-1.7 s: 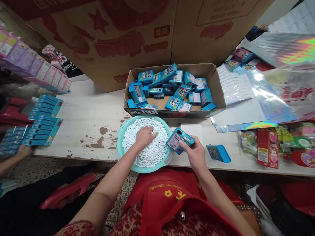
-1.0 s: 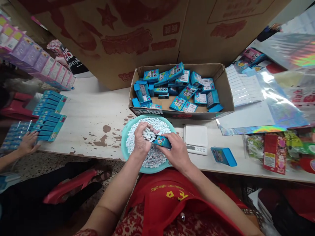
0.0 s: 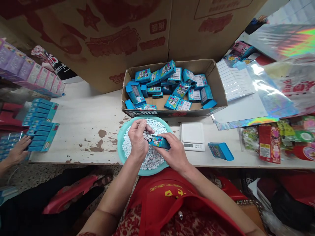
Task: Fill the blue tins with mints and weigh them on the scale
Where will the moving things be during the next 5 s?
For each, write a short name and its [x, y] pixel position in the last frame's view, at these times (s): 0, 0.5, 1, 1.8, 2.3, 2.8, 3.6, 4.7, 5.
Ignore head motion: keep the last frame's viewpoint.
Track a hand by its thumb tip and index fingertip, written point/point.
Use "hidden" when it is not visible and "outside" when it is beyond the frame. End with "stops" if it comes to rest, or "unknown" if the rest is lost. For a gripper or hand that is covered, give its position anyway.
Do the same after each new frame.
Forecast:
blue mint tin: [159, 142] [159, 141] [168, 142] [162, 142] [156, 142] [157, 143] [157, 141] [163, 139] [183, 136]
left hand: [146, 118]/[147, 124] [150, 120]/[151, 123] [158, 129]/[157, 127] [146, 124]/[144, 127] [141, 121]/[139, 128] [142, 117]/[144, 123] [144, 117]/[144, 125] [145, 114]/[145, 118] [155, 128]/[152, 123]
right hand: [155, 144]/[156, 136] [156, 143]/[158, 135] [168, 146]/[173, 138] [161, 145]/[163, 138] [153, 146]/[155, 139] [155, 144]/[157, 138] [157, 145]/[158, 139] [166, 143]/[170, 134] [184, 140]/[190, 133]

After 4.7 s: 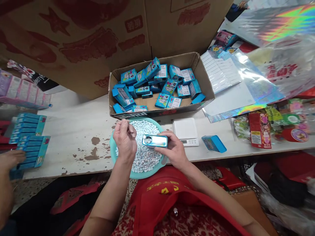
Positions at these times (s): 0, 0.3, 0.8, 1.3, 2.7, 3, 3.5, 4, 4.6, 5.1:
blue mint tin: [155, 141] [175, 135] [187, 127] stops
left hand: [130, 119]/[131, 123] [146, 130]/[143, 125] [152, 132]/[149, 132] [131, 123]/[133, 127] [135, 123]/[135, 125] [127, 121]/[131, 126] [183, 102]/[184, 114] [187, 100]/[188, 113] [187, 101]/[187, 114] [177, 103]/[173, 116]
right hand: [155, 146]/[159, 136] [175, 140]/[180, 132] [186, 130]/[193, 125] [199, 137]/[202, 135] [197, 147]/[198, 144] [196, 148]/[196, 146] [200, 151]/[198, 150] [205, 150]/[203, 150] [203, 150]/[201, 149] [202, 150]/[201, 149]

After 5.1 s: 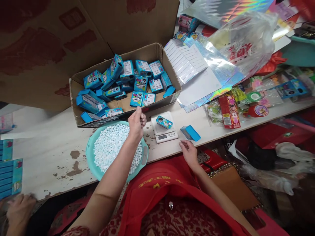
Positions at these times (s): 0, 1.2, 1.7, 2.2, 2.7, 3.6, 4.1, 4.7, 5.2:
blue mint tin: [164, 122] [164, 122] [164, 122] [164, 122] [163, 125] [142, 142] [131, 158] [137, 157] [140, 156]
left hand: [140, 105]/[141, 118] [169, 121]/[167, 121] [128, 135]/[128, 133] [114, 140]/[115, 139] [114, 134]/[114, 137] [128, 144]/[134, 142] [116, 147]/[118, 144] [126, 164]/[127, 148] [131, 160]/[134, 153]
right hand: [180, 142]/[180, 142] [179, 143]/[179, 142] [178, 142]/[178, 141] [173, 131]/[177, 126] [159, 129]/[164, 123] [138, 147]/[139, 140] [127, 166]/[130, 155] [133, 165]/[136, 155] [138, 162]/[138, 152]

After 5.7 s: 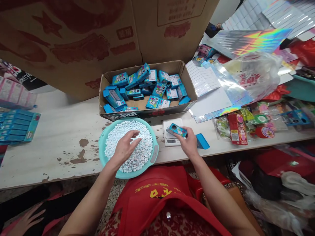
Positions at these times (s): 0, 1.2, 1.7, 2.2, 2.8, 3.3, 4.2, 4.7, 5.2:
blue mint tin: [177, 131] [178, 127] [177, 125] [131, 129] [76, 133] stops
blue mint tin: [202, 141] [202, 141] [192, 138] [204, 147] [191, 144] [199, 143] [146, 143] [137, 142] [137, 140]
left hand: [141, 138]/[140, 133] [142, 134]/[143, 131] [174, 129]/[174, 124] unknown
right hand: [175, 133]/[179, 129] [186, 151]/[192, 146] [192, 137]/[196, 130] [202, 144]/[204, 142] [195, 142]/[193, 140] [193, 142]/[204, 139] [141, 148]/[145, 140] [132, 146]/[132, 139] [131, 144]/[133, 136]

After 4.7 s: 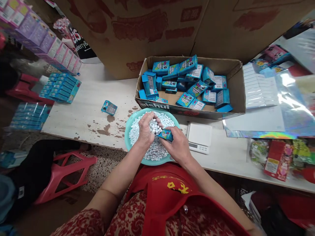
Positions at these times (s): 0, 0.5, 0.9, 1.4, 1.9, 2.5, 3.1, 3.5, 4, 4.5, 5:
blue mint tin: [165, 135] [167, 133] [168, 131] [168, 131] [169, 132] [185, 136] [183, 133] [166, 132] [162, 133] stops
left hand: [154, 112]/[154, 117] [159, 109]/[159, 115] [158, 107]/[158, 114] [160, 108]/[160, 113] [165, 111]/[164, 114] [163, 122]/[163, 121] [160, 124]/[159, 126] [151, 115]/[152, 118] [149, 110]/[151, 118] [153, 108]/[154, 116] [153, 108]/[154, 117]
right hand: [162, 137]/[163, 131] [162, 135]/[165, 128] [163, 133]/[165, 127] [163, 133]/[166, 126] [164, 133]/[167, 126] [179, 138]/[185, 129] [179, 134]/[184, 128] [164, 135]/[166, 128] [157, 135]/[159, 128] [160, 135]/[163, 128] [160, 135]/[161, 128]

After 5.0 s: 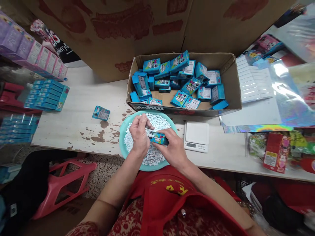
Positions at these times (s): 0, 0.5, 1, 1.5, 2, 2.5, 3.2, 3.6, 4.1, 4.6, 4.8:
blue mint tin: [158, 138] [160, 141] [162, 139] [189, 136] [207, 128] stops
blue mint tin: [155, 102] [155, 102] [155, 102] [155, 102] [155, 102] [160, 101] [167, 135] [164, 140] [167, 146] [173, 141] [172, 139]
left hand: [143, 113]/[146, 123] [143, 114]/[146, 122] [151, 117]/[152, 124] [155, 93]/[153, 92] [157, 105]/[154, 95] [161, 102]/[159, 95] [168, 127]/[166, 125] [168, 133]/[167, 129] [158, 131]/[158, 126] [158, 125]/[153, 122] [159, 125]/[155, 127]
right hand: [154, 141]/[155, 133] [156, 142]/[157, 133] [156, 143]/[161, 135] [186, 141]/[192, 132] [203, 129]/[210, 126] [213, 142]/[226, 137] [170, 152]/[174, 131] [167, 147]/[170, 133] [163, 155]/[166, 136] [169, 141]/[175, 136] [167, 140]/[172, 134]

